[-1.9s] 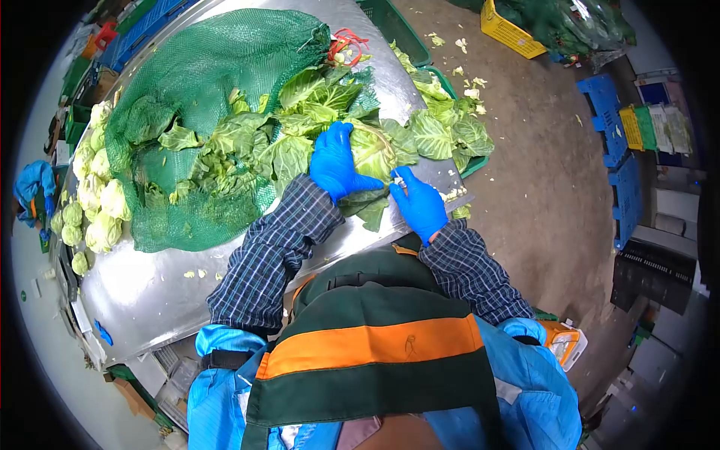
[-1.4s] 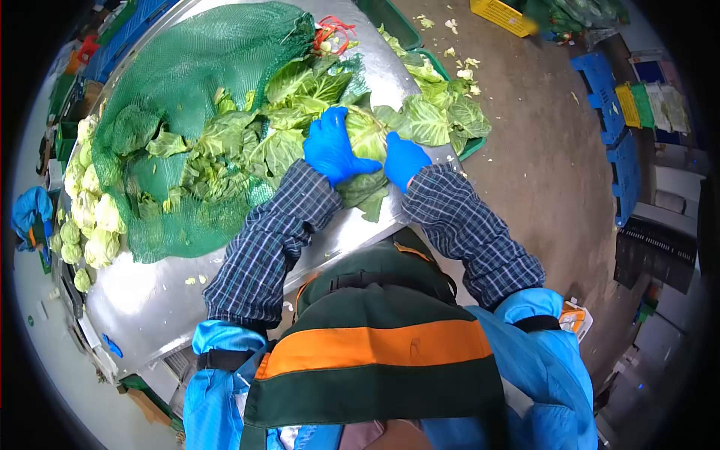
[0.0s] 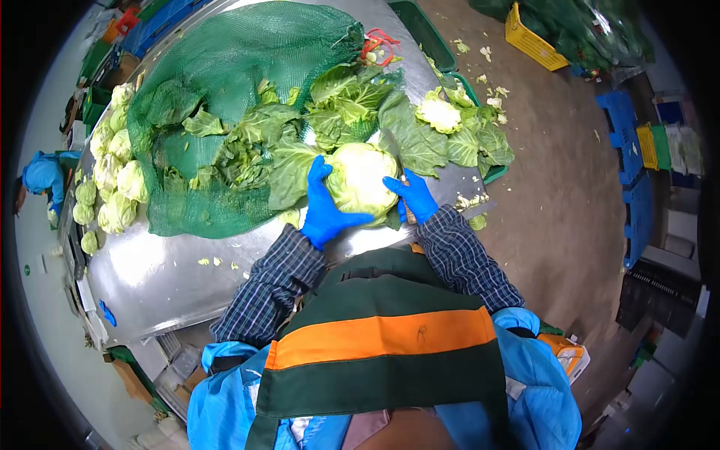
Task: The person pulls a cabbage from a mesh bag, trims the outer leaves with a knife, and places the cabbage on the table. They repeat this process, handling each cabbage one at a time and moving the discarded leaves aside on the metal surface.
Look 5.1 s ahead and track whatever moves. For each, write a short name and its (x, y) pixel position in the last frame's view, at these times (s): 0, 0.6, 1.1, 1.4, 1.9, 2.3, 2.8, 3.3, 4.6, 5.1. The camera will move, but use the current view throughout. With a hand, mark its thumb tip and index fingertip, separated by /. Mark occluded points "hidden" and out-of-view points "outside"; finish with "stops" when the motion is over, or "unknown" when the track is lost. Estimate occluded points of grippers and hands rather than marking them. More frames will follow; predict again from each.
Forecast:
cabbage head: (361, 180) (376, 180) (393, 169) (392, 172) (398, 166) (382, 176) (385, 166) (393, 147) (399, 149) (387, 164)
small knife: (397, 163) (414, 157) (452, 157) (447, 148) (437, 134) (440, 137) (443, 139) hidden (415, 142) (447, 136)
left hand: (367, 213)/(328, 164) (379, 208)/(341, 152) (392, 187)/(372, 140) (394, 188)/(367, 138) (392, 181)/(375, 138) (373, 175)/(356, 131) (386, 196)/(369, 131) (374, 171)/(370, 124) (412, 179)/(387, 118) (374, 184)/(394, 129)
right hand: (385, 180)/(387, 165) (401, 188)/(410, 172) (437, 186)/(439, 181) (421, 171)/(430, 145) (436, 152)/(437, 134) (395, 168)/(408, 136) (439, 154)/(438, 156) (418, 149)/(427, 134) (426, 172)/(428, 146) (439, 154)/(452, 136)

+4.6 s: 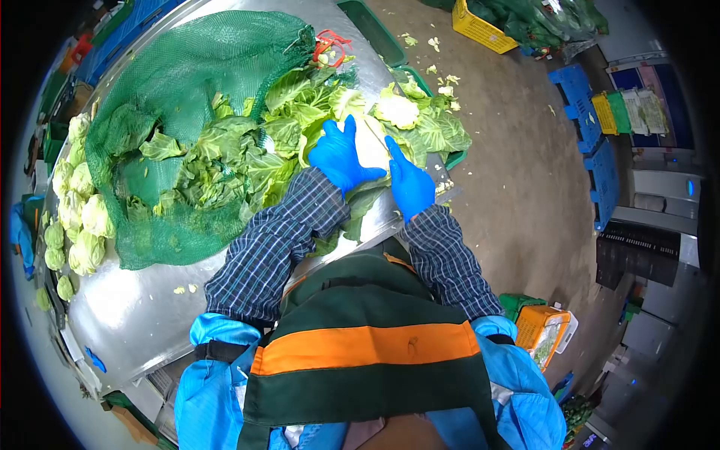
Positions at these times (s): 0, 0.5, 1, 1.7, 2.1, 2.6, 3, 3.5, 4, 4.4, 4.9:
cabbage head: (362, 146) (352, 163) (369, 154) (370, 173) (366, 160) (375, 152) (367, 167) (366, 152) (380, 147) (392, 142) (390, 144)
small knife: (377, 137) (408, 128) (385, 132) (388, 155) (390, 168) (393, 141) (392, 137) (391, 131) (413, 156) (402, 161) (414, 151)
leafy cabbage stem end: (396, 109) (396, 109) (396, 109) (396, 109) (396, 109) (396, 109) (396, 109) (385, 91) (386, 61) stops
bunch of pale cabbage leaves: hidden (395, 161) (379, 207) (399, 160) (387, 200) stops
left hand: (378, 175)/(347, 117) (341, 185)/(355, 127) (380, 182)/(354, 128) (347, 183)/(375, 135) (378, 186)/(350, 137) (384, 173)/(368, 125) (359, 192)/(361, 137) (356, 175)/(350, 147) (385, 183)/(354, 124) (395, 178)/(374, 116) (390, 176)/(376, 116)
right hand: (392, 166)/(390, 140) (402, 146)/(412, 128) (398, 163)/(398, 136) (412, 144)/(420, 124) (387, 190)/(391, 185) (401, 173)/(405, 146) (422, 146)/(424, 137) (386, 150)/(388, 141) (413, 173)/(410, 163) (408, 186)/(418, 155) (407, 165)/(417, 137)

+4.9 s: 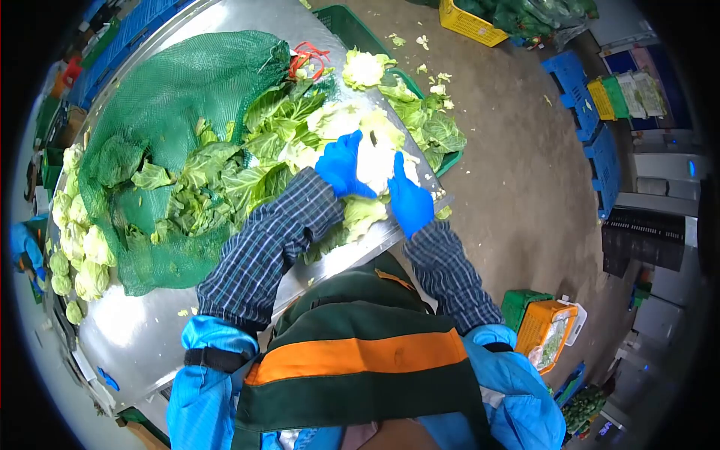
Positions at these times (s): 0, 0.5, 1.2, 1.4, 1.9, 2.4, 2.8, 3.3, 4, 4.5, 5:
cabbage head: (371, 160) (357, 173) (348, 170) (346, 169) (341, 173) (331, 191) (336, 183) (329, 209) (271, 226) (281, 234) (282, 264)
small knife: (399, 164) (410, 154) (385, 173) (380, 167) (387, 169) (377, 159) (369, 150) (369, 140) (299, 179) (303, 196) (308, 161)
small white cabbage slice: (407, 168) (417, 127) (418, 153) (418, 153) (418, 153) (418, 153) hidden hidden hidden hidden hidden
bunch of pale cabbage leaves: (356, 233) (356, 233) (356, 233) (356, 233) (356, 233) (363, 177) (360, 159) (340, 154) (349, 155) (349, 155) (320, 172)
left hand: (374, 193)/(355, 132) (359, 209)/(334, 148) (365, 196)/(322, 145) (361, 198)/(324, 148) (357, 199)/(318, 153) (347, 220)/(314, 172) (352, 205)/(313, 154) (339, 232)/(308, 180) (272, 243)/(230, 210) (288, 247)/(250, 217) (302, 287)/(261, 275)
right hand: (391, 179)/(399, 150) (406, 142)/(402, 152) (369, 190)/(380, 174) (365, 187)/(378, 167) (369, 189)/(384, 172) (368, 194)/(382, 160) (362, 178)/(368, 165) (372, 162)/(378, 149) (299, 230)/(298, 201) (314, 227)/(313, 219) (303, 184)/(304, 156)

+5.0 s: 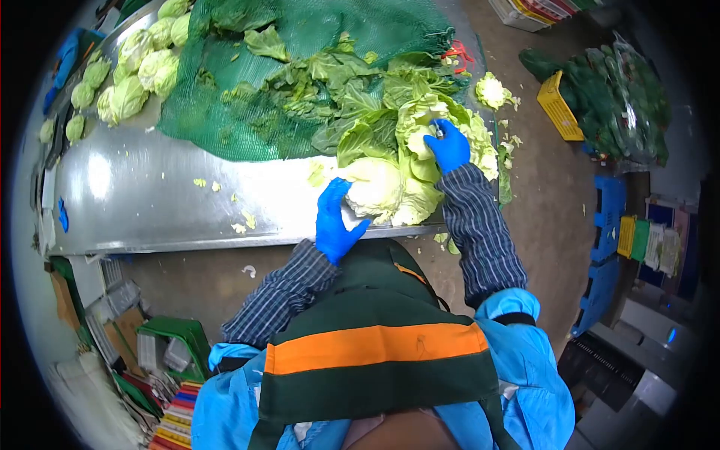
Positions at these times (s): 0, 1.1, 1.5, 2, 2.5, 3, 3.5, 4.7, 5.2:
cabbage head: (370, 187) (439, 179) (441, 165) (399, 201) (398, 201) (389, 208) (422, 226) (405, 239) (169, 225)
small knife: (434, 124) (431, 169) (431, 147) (416, 161) (401, 175) (404, 173) (407, 168) hidden (371, 134)
bunch of pale cabbage leaves: (443, 137) (474, 150) (474, 150) (474, 150) (474, 150) (454, 147) (456, 153) stops
left hand: (369, 219)/(345, 183) (425, 203)/(417, 139) (433, 189)/(414, 131) (389, 202)/(357, 167) (397, 200)/(368, 163) (380, 206)/(355, 153) (403, 221)/(376, 136) (362, 197)/(390, 165) (198, 210)/(209, 194)
right hand: (420, 138)/(431, 119) (439, 194)/(448, 167) (443, 169)/(443, 149) (420, 191)/(445, 151) (401, 207)/(404, 182) (442, 174)/(449, 144) (418, 180)/(413, 158) (416, 161)/(408, 143) (363, 158)/(368, 118)

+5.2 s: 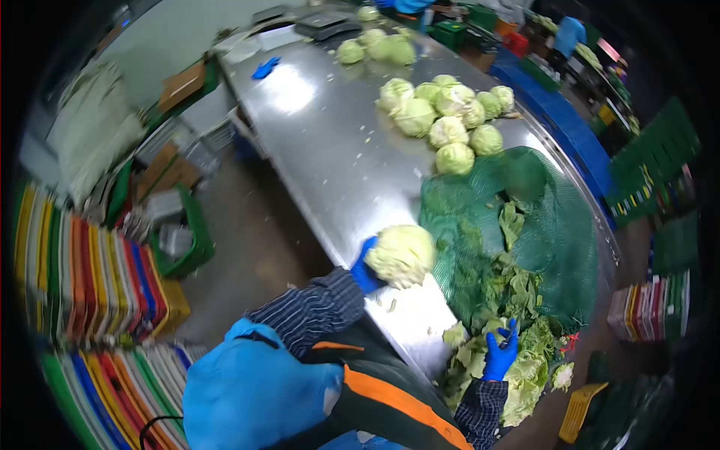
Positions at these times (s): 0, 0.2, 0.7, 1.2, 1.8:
cabbage head: (402, 255) (353, 153) (401, 77) (401, 77) hidden
small knife: (505, 333) (486, 320) (432, 282) (472, 377) (544, 408)
bunch of pale cabbage leaves: (520, 380) (520, 380) (520, 380) (520, 380) (523, 401)
left hand: (390, 253)/(410, 258) (339, 151)/(358, 147) (413, 140)/(417, 130) (462, 352)/(511, 348) (473, 407)/(520, 386)
right hand: (489, 340)/(512, 324) (449, 302)/(460, 289) (409, 293)/(411, 286) (453, 374)/(460, 368) (526, 414)/(543, 413)

